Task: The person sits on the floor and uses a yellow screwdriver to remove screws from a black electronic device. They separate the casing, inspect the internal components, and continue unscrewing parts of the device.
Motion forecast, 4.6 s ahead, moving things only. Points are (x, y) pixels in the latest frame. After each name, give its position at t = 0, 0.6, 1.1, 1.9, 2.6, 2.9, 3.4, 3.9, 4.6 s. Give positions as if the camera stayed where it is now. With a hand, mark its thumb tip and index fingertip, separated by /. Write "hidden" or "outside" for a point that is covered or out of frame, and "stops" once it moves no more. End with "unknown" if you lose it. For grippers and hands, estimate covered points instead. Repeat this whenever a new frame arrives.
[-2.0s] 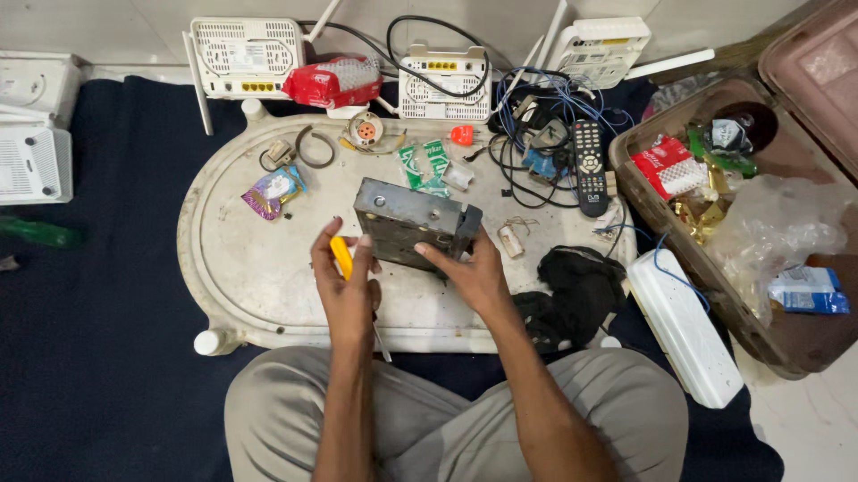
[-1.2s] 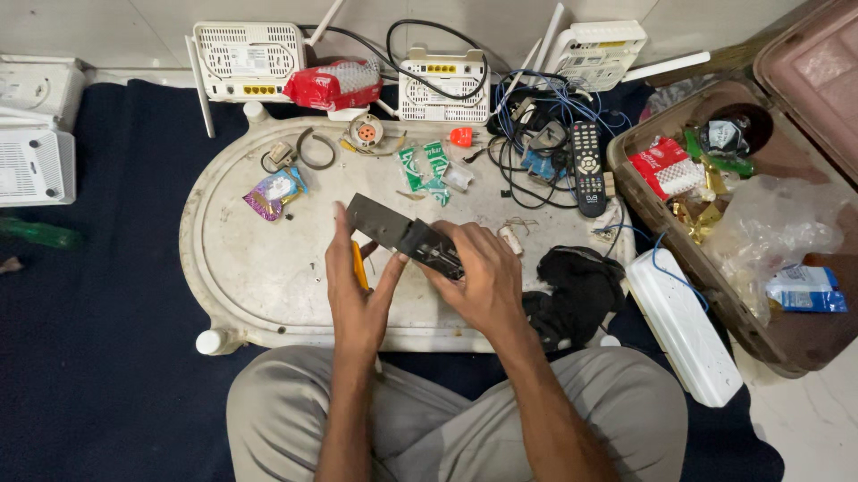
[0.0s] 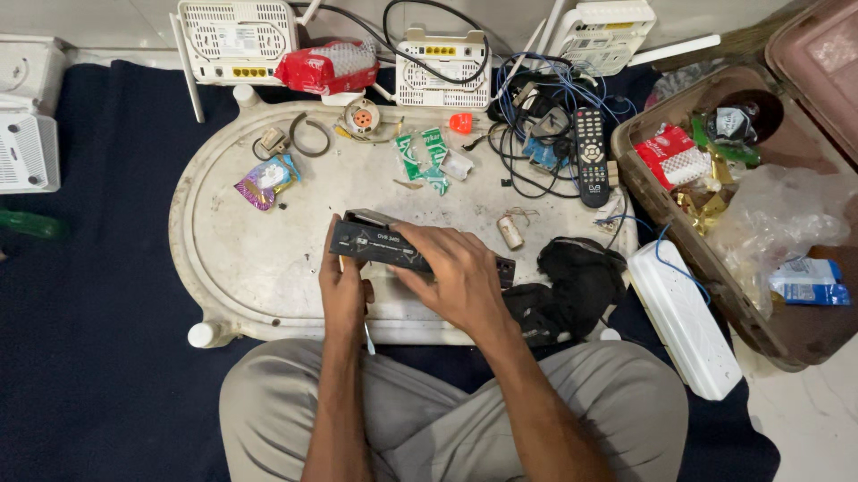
yellow-handled screwdriver: (365, 315) (381, 326) (385, 325) (363, 270) (371, 273) (371, 265) (369, 268) (379, 272) (390, 266)
black metal set-top box chassis: (389, 229) (386, 231) (391, 233) (403, 244) (390, 239) (387, 241) (387, 236) (406, 265) (403, 241)
black set-top box front panel: (409, 252) (408, 261) (407, 266) (449, 204) (429, 226) (415, 233) (416, 240) (457, 238) (461, 241)
left hand: (352, 248)/(336, 221) (377, 251)/(373, 250) (375, 251)/(356, 232) (382, 242)/(354, 223) (395, 249)/(374, 233) (385, 250)/(371, 229) (382, 249)/(362, 228) (417, 255)/(374, 226) (418, 262)/(392, 237)
right hand: (397, 270)/(400, 223) (396, 280)/(394, 235) (396, 282)/(380, 244) (442, 230)/(456, 189) (423, 275)/(445, 223) (418, 285)/(439, 231) (430, 271)/(436, 232) (433, 259)/(444, 240) (422, 244)/(466, 221)

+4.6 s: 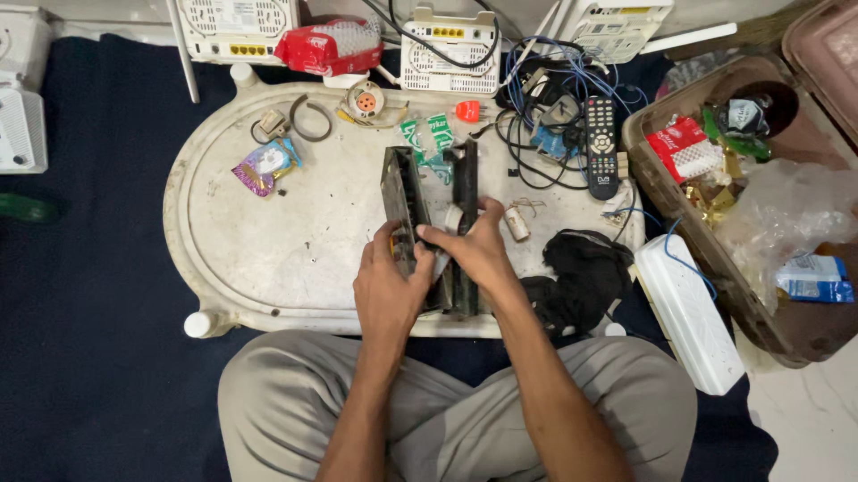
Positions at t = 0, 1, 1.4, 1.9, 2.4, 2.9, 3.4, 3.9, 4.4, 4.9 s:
yellow-handled screwdriver: (393, 250) (393, 253) (393, 254) (385, 255) (353, 239) (387, 266) (373, 259) (376, 262) (359, 259) (348, 258)
black metal set-top box chassis: (406, 225) (402, 213) (407, 221) (402, 222) (392, 234) (433, 215) (429, 201) (424, 196) (411, 197) (406, 223)
black set-top box front panel: (465, 225) (436, 240) (437, 246) (435, 254) (442, 250) (483, 282) (474, 276) (468, 275) (459, 270) (457, 269)
left hand: (423, 247)/(394, 220) (413, 243)/(393, 217) (405, 243)/(388, 218) (398, 237)/(384, 215) (369, 221)/(362, 211) (433, 292)/(417, 207) (425, 255)/(410, 209) (422, 243)/(406, 212) (398, 236)/(386, 208) (390, 229)/(382, 208)
right hand: (425, 228)/(470, 204) (416, 227)/(429, 195) (416, 228)/(429, 200) (404, 235)/(430, 202) (423, 234)/(415, 221) (466, 208)/(431, 212) (458, 210)/(424, 230) (459, 220)/(435, 214) (441, 243)/(434, 204) (444, 236)/(435, 204)

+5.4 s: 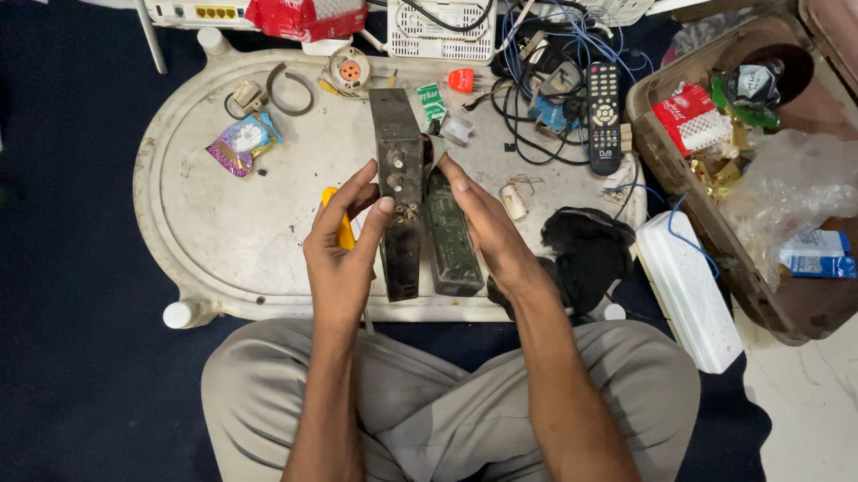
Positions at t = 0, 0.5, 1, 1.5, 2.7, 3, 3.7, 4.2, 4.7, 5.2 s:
yellow-handled screwdriver: (345, 234) (338, 232) (349, 227) (359, 222) (343, 223) (362, 229) (395, 204) (438, 174) (469, 192) (478, 198)
black metal set-top box chassis: (399, 193) (398, 189) (399, 187) (380, 193) (396, 211) (400, 210) stops
black set-top box front panel: (449, 228) (455, 227) (449, 223) (430, 188) (422, 159) stops
left hand: (389, 205)/(370, 165) (389, 212)/(368, 172) (418, 244)/(362, 155) (413, 210)/(357, 173) (364, 215)/(356, 205) (342, 200)/(347, 175) (379, 190)/(354, 149) (437, 212)/(425, 163) (461, 230)/(455, 186) (460, 232)/(464, 196)
right hand: (459, 179)/(436, 157) (440, 198)/(432, 155) (458, 175)/(436, 153) (471, 168)/(427, 152) (444, 202)/(417, 203) (439, 213)/(412, 203) (441, 245)/(442, 232) (457, 237)/(455, 229) (471, 249)/(470, 241) (472, 251)/(478, 246)

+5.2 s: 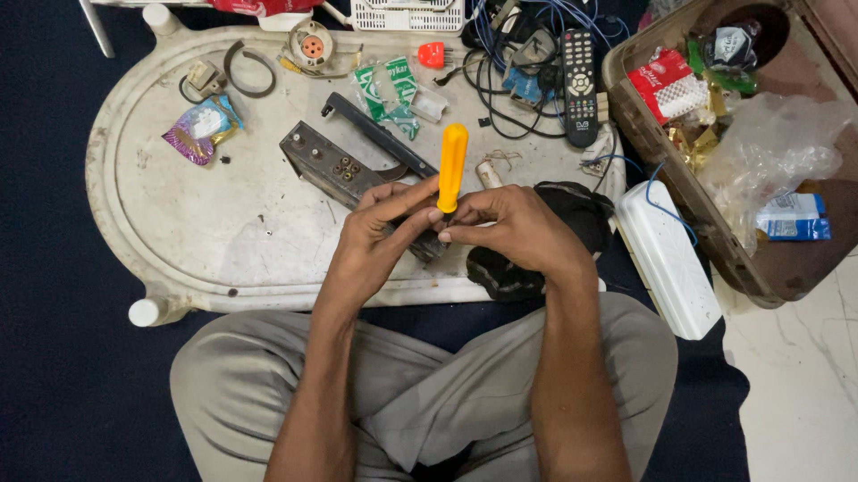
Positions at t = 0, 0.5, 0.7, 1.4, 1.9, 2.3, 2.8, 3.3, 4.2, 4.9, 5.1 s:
yellow-handled screwdriver: (450, 182) (454, 192) (454, 192) (453, 191) (450, 189) (453, 192) (449, 185) (440, 194) (440, 191) (411, 166) (426, 165)
left hand: (433, 219)/(435, 180) (436, 226)/(441, 188) (435, 223)/(441, 188) (430, 220)/(439, 190) (434, 223)/(439, 189) (435, 220)/(441, 190) (436, 222)/(439, 185) (445, 228)/(432, 188) (445, 226)/(429, 185) (418, 199)/(409, 153) (422, 196)/(418, 158)
right hand: (447, 238)/(454, 232) (449, 243)/(455, 234) (449, 242)/(454, 232) (450, 240)/(453, 235) (450, 240)/(451, 234) (449, 242)/(450, 234) (449, 240)/(450, 233) (449, 241)/(447, 232) (449, 238)/(445, 227) (432, 214)/(435, 191) (426, 208)/(429, 184)

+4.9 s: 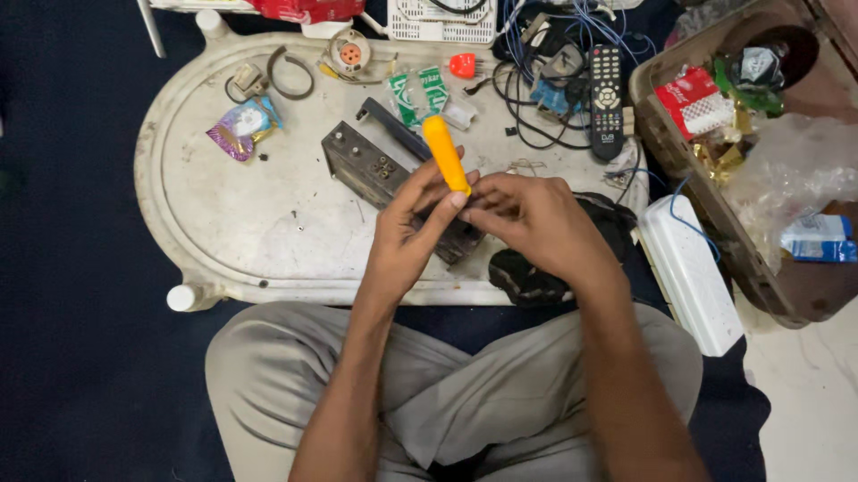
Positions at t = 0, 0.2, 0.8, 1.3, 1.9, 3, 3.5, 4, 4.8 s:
yellow-handled screwdriver: (452, 169) (466, 169) (528, 139) (534, 151) (503, 156) (497, 171) (498, 177) (526, 158) (518, 160)
left hand: (457, 200)/(451, 157) (461, 198)/(459, 162) (424, 189)/(430, 171) (421, 196)/(425, 175) (450, 213)/(461, 188) (446, 210)/(458, 190) (442, 205)/(454, 186) (441, 216)/(456, 192) (445, 222)/(446, 190)
right hand: (469, 215)/(472, 195) (464, 210)/(467, 188) (502, 181)/(499, 159) (499, 181)/(508, 160) (475, 190)/(490, 177) (471, 204)/(493, 186) (475, 209)/(491, 193) (492, 191)/(508, 184) (481, 189)/(493, 182)

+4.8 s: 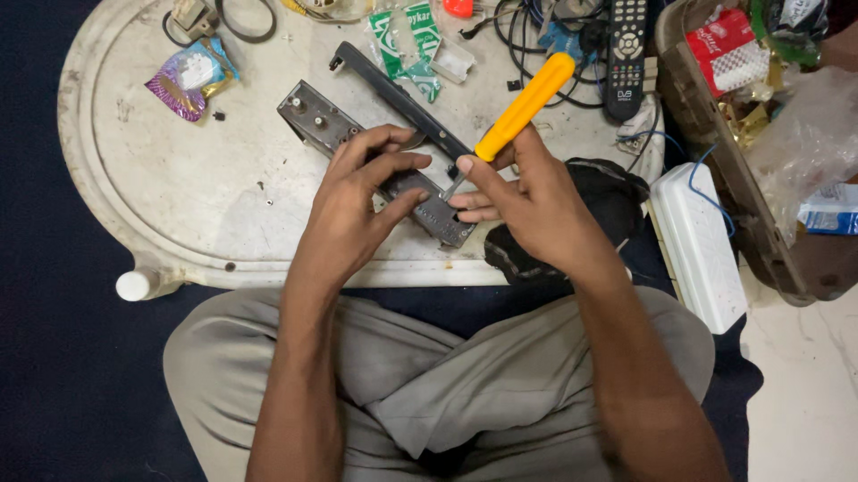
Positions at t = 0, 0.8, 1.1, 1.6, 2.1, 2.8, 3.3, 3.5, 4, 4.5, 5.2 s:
yellow-handled screwdriver: (509, 123) (493, 130) (497, 132) (483, 136) (472, 127) (464, 155) (450, 152) (456, 148) (452, 173) (471, 142) (504, 115)
black metal set-top box chassis: (377, 165) (375, 163) (375, 164) (375, 164) (369, 163) (369, 163) (369, 163) (369, 163) (384, 148) (404, 166) (396, 155)
black set-top box front panel: (404, 104) (404, 104) (404, 104) (404, 104) (404, 104) (404, 104) (404, 104) (404, 104) (404, 104) (404, 104) (433, 130)
left hand: (423, 202)/(422, 162) (420, 198)/(419, 161) (418, 197)/(418, 163) (419, 196)/(419, 164) (479, 151)/(489, 87) (494, 167)/(461, 128) (506, 141)/(444, 119) (498, 173)/(492, 120) (480, 168)/(448, 163) (413, 166)/(343, 140) (418, 197)/(372, 193)
right hand: (465, 161)/(479, 150) (457, 171)/(474, 161) (456, 168)/(473, 158) (450, 173)/(468, 149) (452, 193)/(459, 149) (453, 201)/(457, 173) (453, 201)/(455, 173) (454, 200)/(449, 169) (461, 195)/(452, 168) (458, 172)/(459, 162) (475, 137)/(459, 131)

